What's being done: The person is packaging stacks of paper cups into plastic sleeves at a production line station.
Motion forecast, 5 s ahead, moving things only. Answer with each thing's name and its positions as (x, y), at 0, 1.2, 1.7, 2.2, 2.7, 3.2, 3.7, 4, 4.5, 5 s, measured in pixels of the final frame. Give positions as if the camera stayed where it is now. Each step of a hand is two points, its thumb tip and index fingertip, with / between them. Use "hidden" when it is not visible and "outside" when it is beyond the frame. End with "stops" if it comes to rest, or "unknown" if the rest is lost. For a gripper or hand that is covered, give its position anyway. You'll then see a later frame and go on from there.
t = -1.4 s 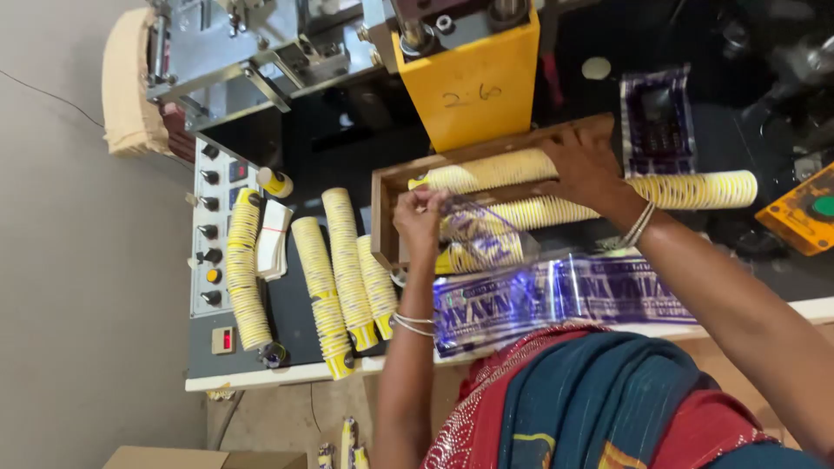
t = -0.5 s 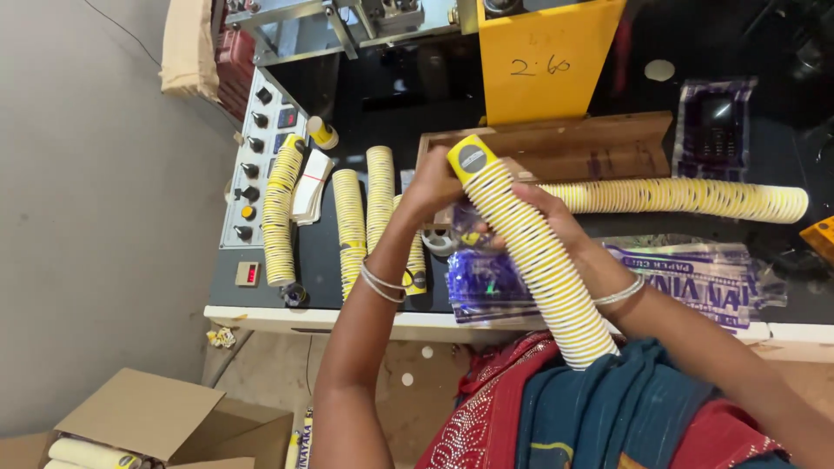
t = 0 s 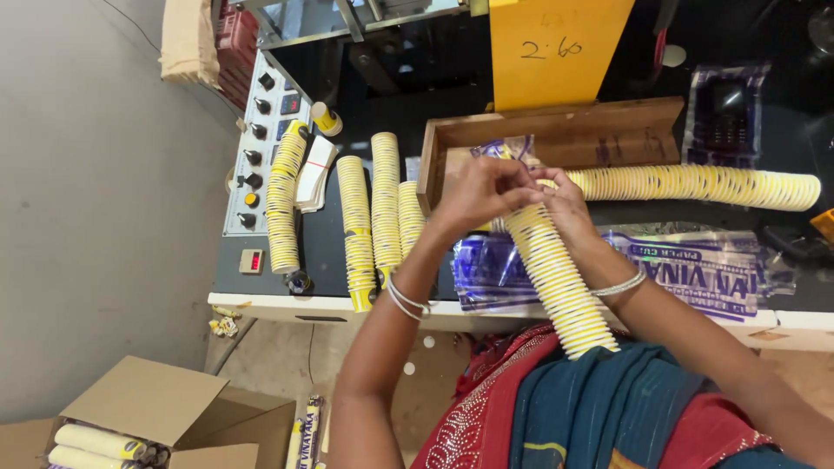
yellow paper cup stack: (547, 254) (589, 254) (582, 229) (579, 212) (553, 260) (572, 240) (623, 291) (405, 117) (486, 248) (516, 266)
purple printed plastic sleeve: (508, 156) (556, 143) (507, 149) (489, 205) (547, 237) (570, 210) (599, 277) (405, 117) (484, 248) (516, 266)
left hand: (538, 197)/(528, 196) (573, 157)/(557, 167) (568, 163)/(555, 173) (623, 174)/(601, 181) (517, 124)/(512, 138) (493, 124)/(519, 133) (516, 303)/(532, 323) (489, 224)/(491, 231) (463, 163)/(471, 136) (515, 221)/(517, 207)
right hand: (532, 183)/(532, 176) (641, 295)/(667, 305) (611, 307)/(597, 342) (663, 314)/(684, 235) (635, 202)/(627, 185) (707, 224)/(653, 150) (607, 193)/(588, 167) (499, 161)/(515, 128) (516, 125)/(502, 122) (552, 184)/(551, 169)

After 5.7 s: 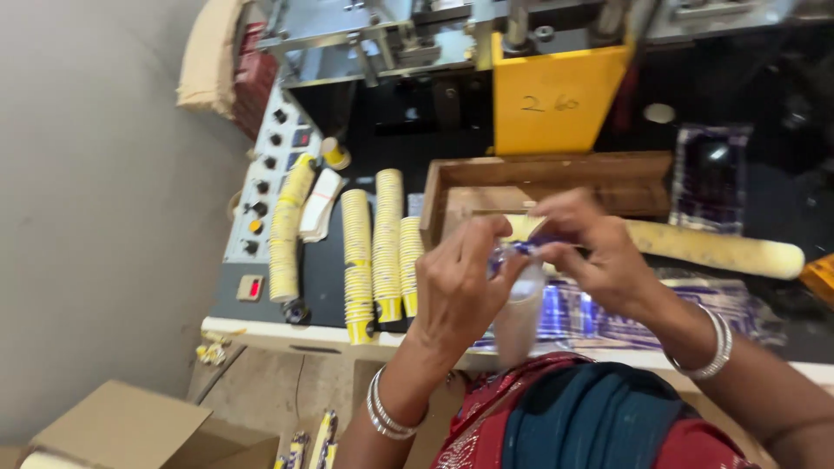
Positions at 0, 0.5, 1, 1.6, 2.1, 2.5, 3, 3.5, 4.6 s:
yellow paper cup stack: (519, 310) (461, 306) (300, 443) outside outside outside hidden hidden hidden
purple printed plastic sleeve: (519, 307) (459, 301) (303, 442) outside outside outside hidden hidden hidden
short yellow paper cup stack: hidden hidden (515, 258) (466, 193) (485, 184) stops
medium yellow paper cup stack: (410, 261) (410, 261) (410, 261) (410, 261) (435, 251) (599, 190) (557, 182) (569, 182) (569, 182)
long yellow paper cup stack: (652, 238) (652, 238) (652, 238) (652, 238) (652, 238) (652, 238) (659, 187) (661, 218) (636, 230)
left hand: (522, 251)/(502, 231) (493, 367)/(481, 315) (281, 456)/(301, 426) (396, 358)/(406, 347) (426, 315)/(415, 309) (543, 276)/(543, 258) (573, 249)/(577, 236) (622, 257)/(645, 239) (566, 296)/(578, 270)
right hand: (549, 253)/(546, 208) (512, 237)/(494, 245) (537, 277)/(530, 238) (463, 208)/(494, 165) (464, 240)/(462, 215) (642, 194)/(655, 202) (598, 203)/(610, 187) (751, 264)/(797, 235) (655, 179)/(659, 171)

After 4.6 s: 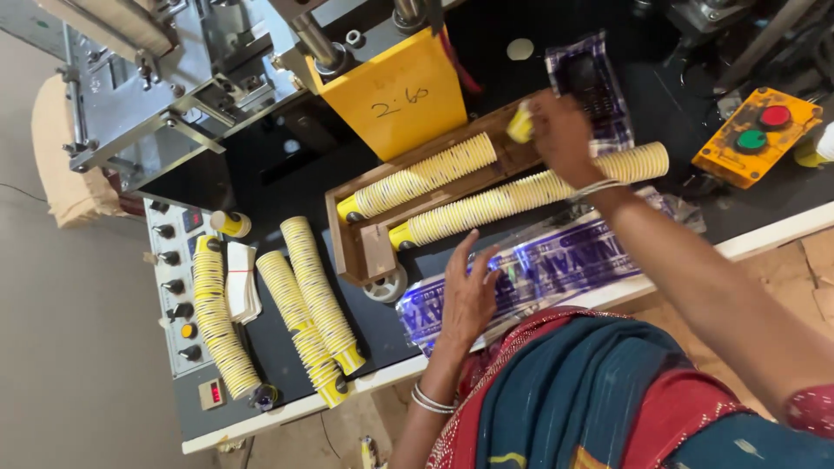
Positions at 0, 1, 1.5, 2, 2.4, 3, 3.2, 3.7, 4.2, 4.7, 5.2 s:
short yellow paper cup stack: (375, 199) (375, 199) (375, 199) (375, 199) (375, 199) (375, 199) (375, 199) (371, 200) (405, 193) (431, 203) (460, 194)
medium yellow paper cup stack: (450, 164) (450, 164) (450, 164) (450, 164) (450, 164) (450, 164) (450, 164) (447, 171) (492, 240) (502, 292) (511, 292)
purple printed plastic sleeve: (554, 258) (580, 249) (568, 257) (550, 261) (534, 244) (535, 250) (465, 263) (429, 240) (397, 211) (390, 217) (458, 170)
left hand: (496, 273)/(493, 247) (558, 256)/(543, 212) (569, 218)/(556, 205) (555, 232)/(550, 228) (548, 245)/(543, 242) (500, 253)/(505, 250) (433, 224)/(433, 228) (360, 219)/(363, 221) (373, 197)/(374, 203) (361, 175)/(361, 170) (484, 231)/(489, 226)
right hand: (534, 116)/(533, 107) (642, 241)/(640, 237) (579, 232)/(607, 239) (559, 245)/(567, 239) (551, 232)/(545, 203) (561, 202)/(556, 202) (508, 269)/(502, 270) (475, 161)/(473, 138) (496, 214)/(466, 211) (456, 200)/(426, 212) (481, 195)/(478, 189)

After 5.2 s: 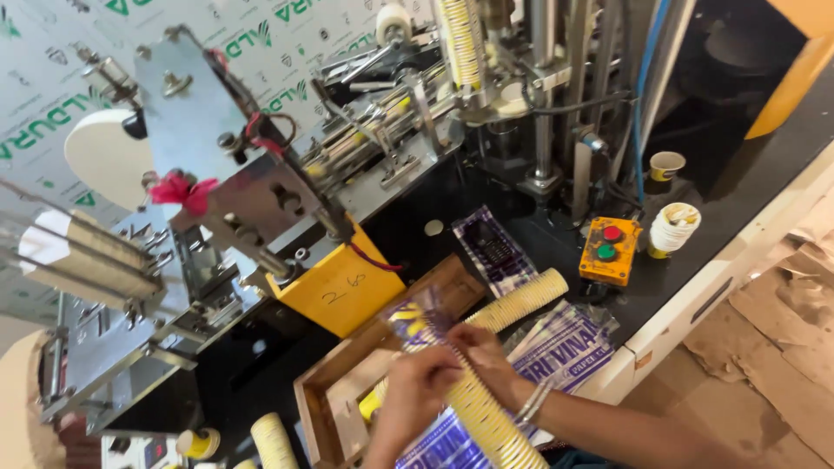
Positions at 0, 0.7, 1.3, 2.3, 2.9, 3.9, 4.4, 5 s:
short yellow paper cup stack: (427, 345) (421, 344) (457, 436) (438, 88) (444, 385) (450, 444) (405, 454) outside
medium yellow paper cup stack: (493, 427) (494, 335) (452, 386) (455, 182) (450, 351) (442, 401) (367, 393) outside
purple printed plastic sleeve: (420, 323) (442, 336) (481, 371) (456, 132) (456, 359) (455, 413) (388, 415) outside
left hand: (452, 371)/(455, 364) (491, 335)/(483, 327) (416, 344)/(409, 281) (452, 264)/(469, 283) (477, 307)/(483, 297) (437, 367)/(412, 348) (474, 453)/(400, 411) outside
right hand: (445, 342)/(442, 339) (534, 366)/(494, 362) (492, 279)/(489, 286) (528, 222)/(512, 220) (464, 293)/(445, 262) (458, 341)/(443, 304) (390, 322)/(400, 336) (327, 429)/(312, 419)

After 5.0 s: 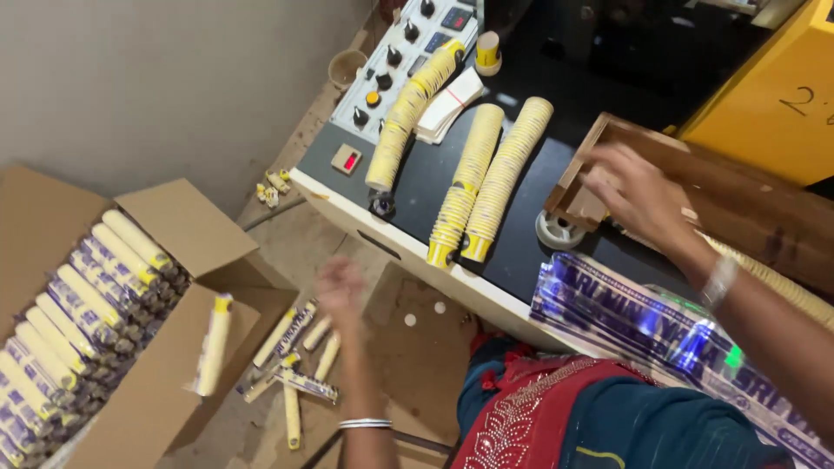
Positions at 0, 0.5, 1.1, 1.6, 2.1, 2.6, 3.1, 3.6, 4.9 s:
long yellow paper cup stack: (743, 267) (743, 267) (743, 267) (743, 267) (760, 244) (743, 254) (811, 256) outside outside
yellow paper cup stack: (465, 185) (508, 188) (737, 177) (679, 160) (679, 160) (679, 160) (728, 175) (721, 182) (752, 179)
yellow paper cup stack: (506, 179) (506, 179) (552, 133) (635, 188) outside outside stops
few nested yellow paper cups: hidden hidden hidden hidden outside outside outside (822, 231) hidden
left hand: (346, 281)/(341, 260) (468, 247)/(456, 204) (551, 196)/(529, 157) (514, 253)/(527, 209) (709, 272)/(765, 265) (799, 345)/outside (728, 230)/(757, 216) (740, 220)/(824, 224) (749, 360)/(771, 329)
right hand: (586, 184)/(581, 161) (558, 159)/(561, 129) (660, 145)/(676, 102) (659, 195)/(666, 174) outside outside outside (790, 245)/(832, 208) (832, 395)/outside

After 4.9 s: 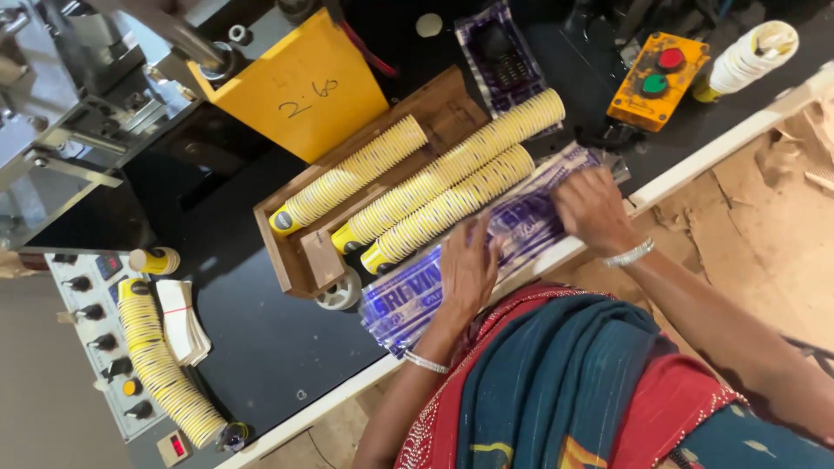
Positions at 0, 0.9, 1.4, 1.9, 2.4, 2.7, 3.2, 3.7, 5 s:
purple printed plastic sleeve: (515, 228) (547, 238) (519, 262) (496, 264) (505, 259) (495, 267) (471, 293) (448, 311) (394, 306)
left hand: (506, 245)/(489, 214) (493, 193)/(499, 188) (514, 205)/(505, 200) (506, 212)/(487, 177) (507, 211)/(505, 206) (497, 207)/(494, 203) (473, 215)/(471, 216) (469, 243)/(458, 238) (424, 236)/(418, 234)
right hand: (560, 198)/(560, 191) (553, 187)/(578, 149) (516, 212)/(514, 208) (519, 219)/(517, 213) (517, 219)/(529, 218) (508, 225)/(513, 207) (495, 230)/(502, 230) (477, 234)/(469, 222) (439, 228)/(432, 218)

